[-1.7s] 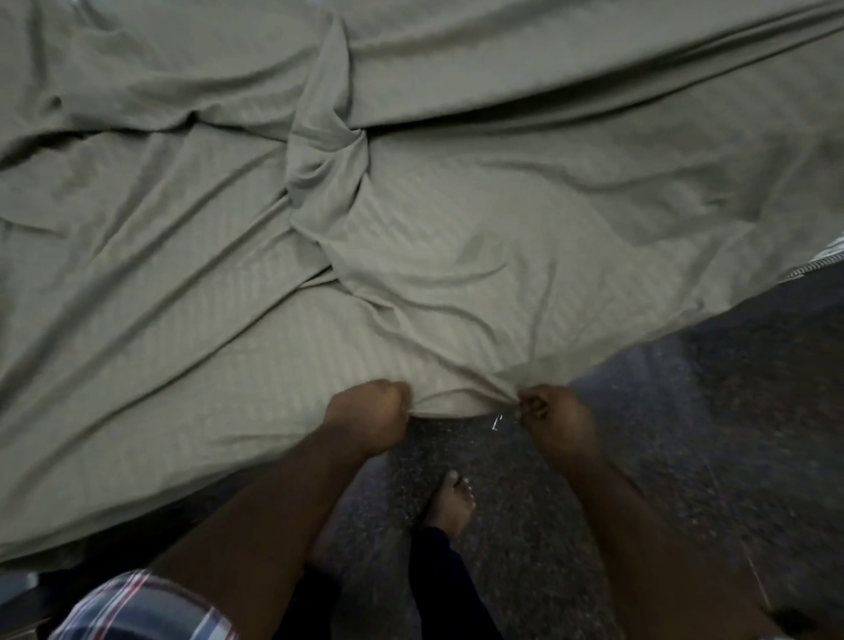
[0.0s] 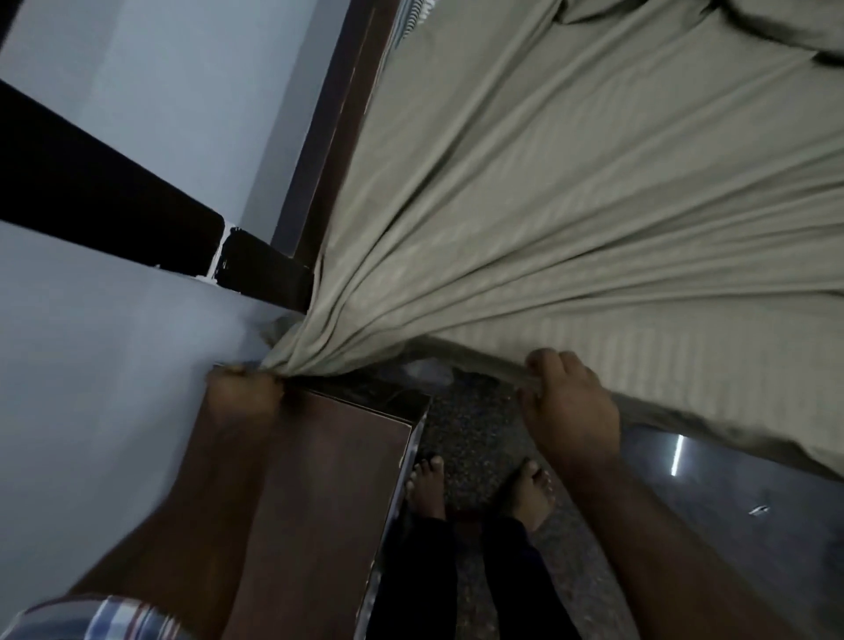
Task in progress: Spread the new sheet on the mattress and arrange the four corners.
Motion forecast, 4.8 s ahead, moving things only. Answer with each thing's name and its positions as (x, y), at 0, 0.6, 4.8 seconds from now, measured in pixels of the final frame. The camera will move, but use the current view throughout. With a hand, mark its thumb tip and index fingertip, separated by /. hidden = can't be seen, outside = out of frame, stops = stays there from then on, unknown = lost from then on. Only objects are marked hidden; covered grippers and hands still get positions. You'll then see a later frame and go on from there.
olive striped bedsheet: (620, 172) (588, 207) (577, 242)
left hand: (299, 374)/(307, 396) (365, 283)/(374, 303) (443, 322)/(455, 329)
right hand: (523, 391)/(535, 370) (421, 409)/(423, 393) (493, 364)/(472, 357)

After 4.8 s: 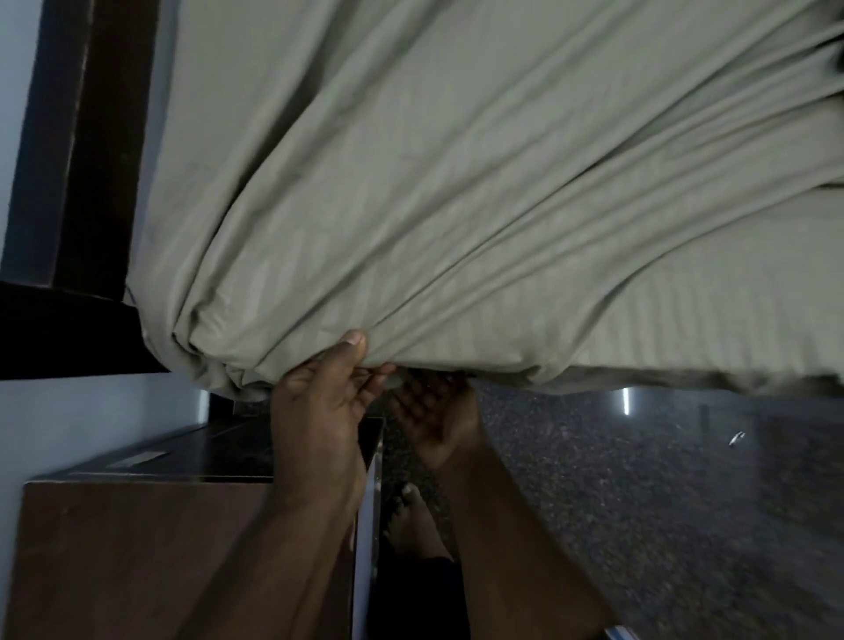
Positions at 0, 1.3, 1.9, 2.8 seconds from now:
olive striped bedsheet: (514, 185) outside outside outside
left hand: (361, 332)/(378, 340) outside outside outside
right hand: (446, 367)/(418, 364) outside outside outside

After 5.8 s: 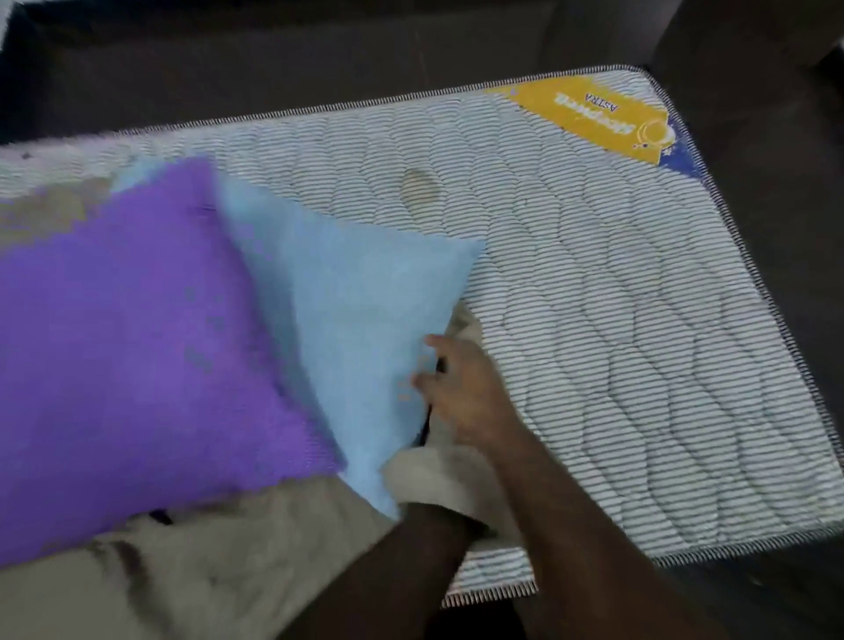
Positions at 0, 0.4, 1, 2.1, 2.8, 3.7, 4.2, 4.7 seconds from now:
olive striped bedsheet: hidden (323, 552) (505, 510) (519, 510) (518, 485) (631, 408) (663, 360) (648, 342)
right hand: (406, 376)/(423, 346) (727, 430)/(734, 433) outside (647, 438)/(635, 441) (469, 323)/(456, 331) (618, 211)/(610, 223) (611, 139)/(583, 109) (653, 162)/(633, 172)

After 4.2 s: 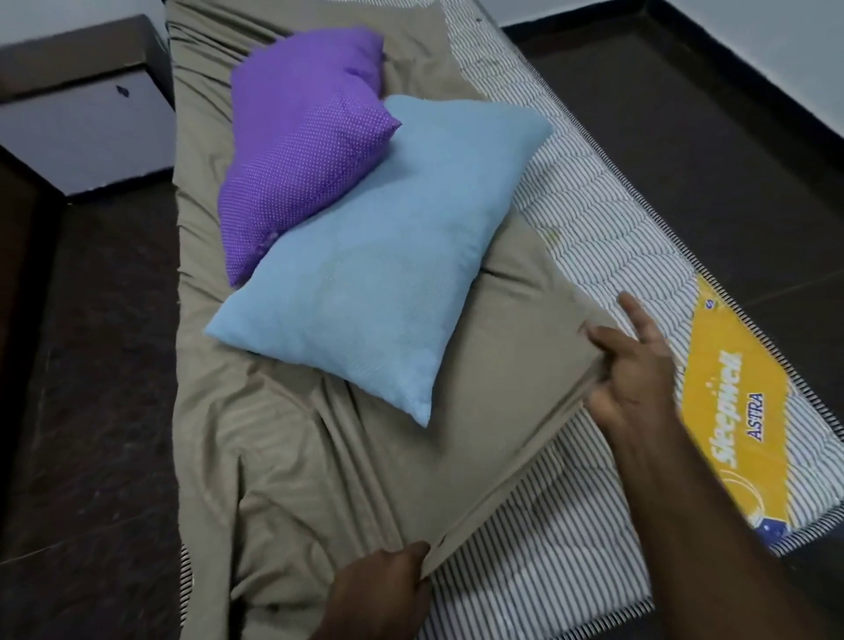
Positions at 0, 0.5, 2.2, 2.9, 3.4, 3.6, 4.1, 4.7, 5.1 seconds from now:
olive striped bedsheet: (330, 409) (379, 444) (467, 478) (564, 328) (548, 378) (515, 447) (415, 497) (283, 525) (271, 516)
left hand: (440, 561)/(436, 530) (484, 597)/(457, 626) (632, 329)/(622, 334) outside (574, 574)/(567, 556) outside outside/(218, 638) outside outside
right hand: (584, 324)/(613, 285) (622, 433)/(613, 426) (601, 287)/(592, 289) outside (802, 485)/(796, 439) outside/(499, 632) outside outside outside

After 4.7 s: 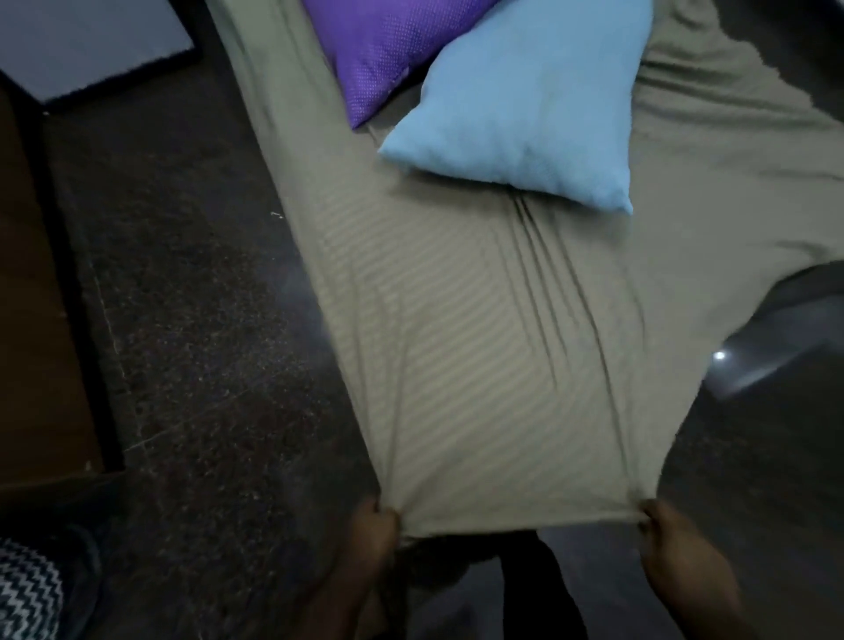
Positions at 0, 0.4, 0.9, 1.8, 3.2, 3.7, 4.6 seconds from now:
olive striped bedsheet: (488, 264) (488, 248) (487, 259) (438, 240) (520, 303) (523, 317) (518, 312)
left hand: (390, 523)/(394, 523) (362, 473)/(362, 488) (409, 334)/(403, 355) (376, 355)/(364, 372) (447, 389)/(429, 395) (440, 384)/(407, 410) (445, 389)/(426, 392)
right hand: (637, 527)/(635, 507) (495, 548)/(497, 532) (485, 459)/(477, 469) (368, 482)/(385, 483) (426, 429)/(422, 426) (396, 524)/(406, 527) (431, 463)/(442, 459)

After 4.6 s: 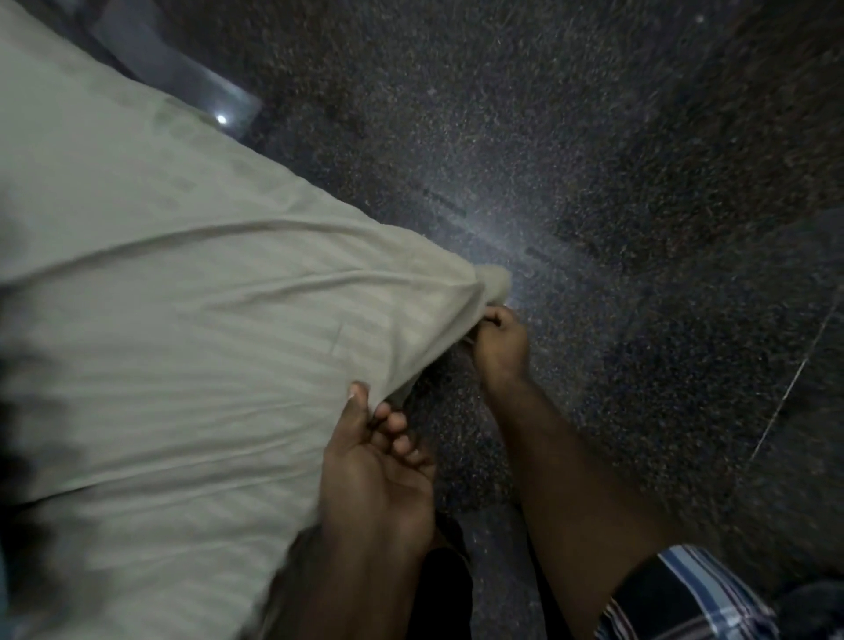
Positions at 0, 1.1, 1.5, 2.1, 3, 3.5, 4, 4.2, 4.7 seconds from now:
olive striped bedsheet: (185, 330) (192, 324) (188, 334) (143, 359) (23, 340) (23, 340) (23, 340) (23, 340) (66, 318)
left hand: (364, 379)/(383, 408) (347, 402)/(362, 422) (350, 399)/(366, 426) (365, 387)/(393, 412) (106, 115)/(4, 149) outside outside outside outside
right hand: (471, 331)/(459, 320) (436, 304)/(396, 310) (423, 336)/(405, 349) (434, 329)/(418, 339) outside outside outside outside outside

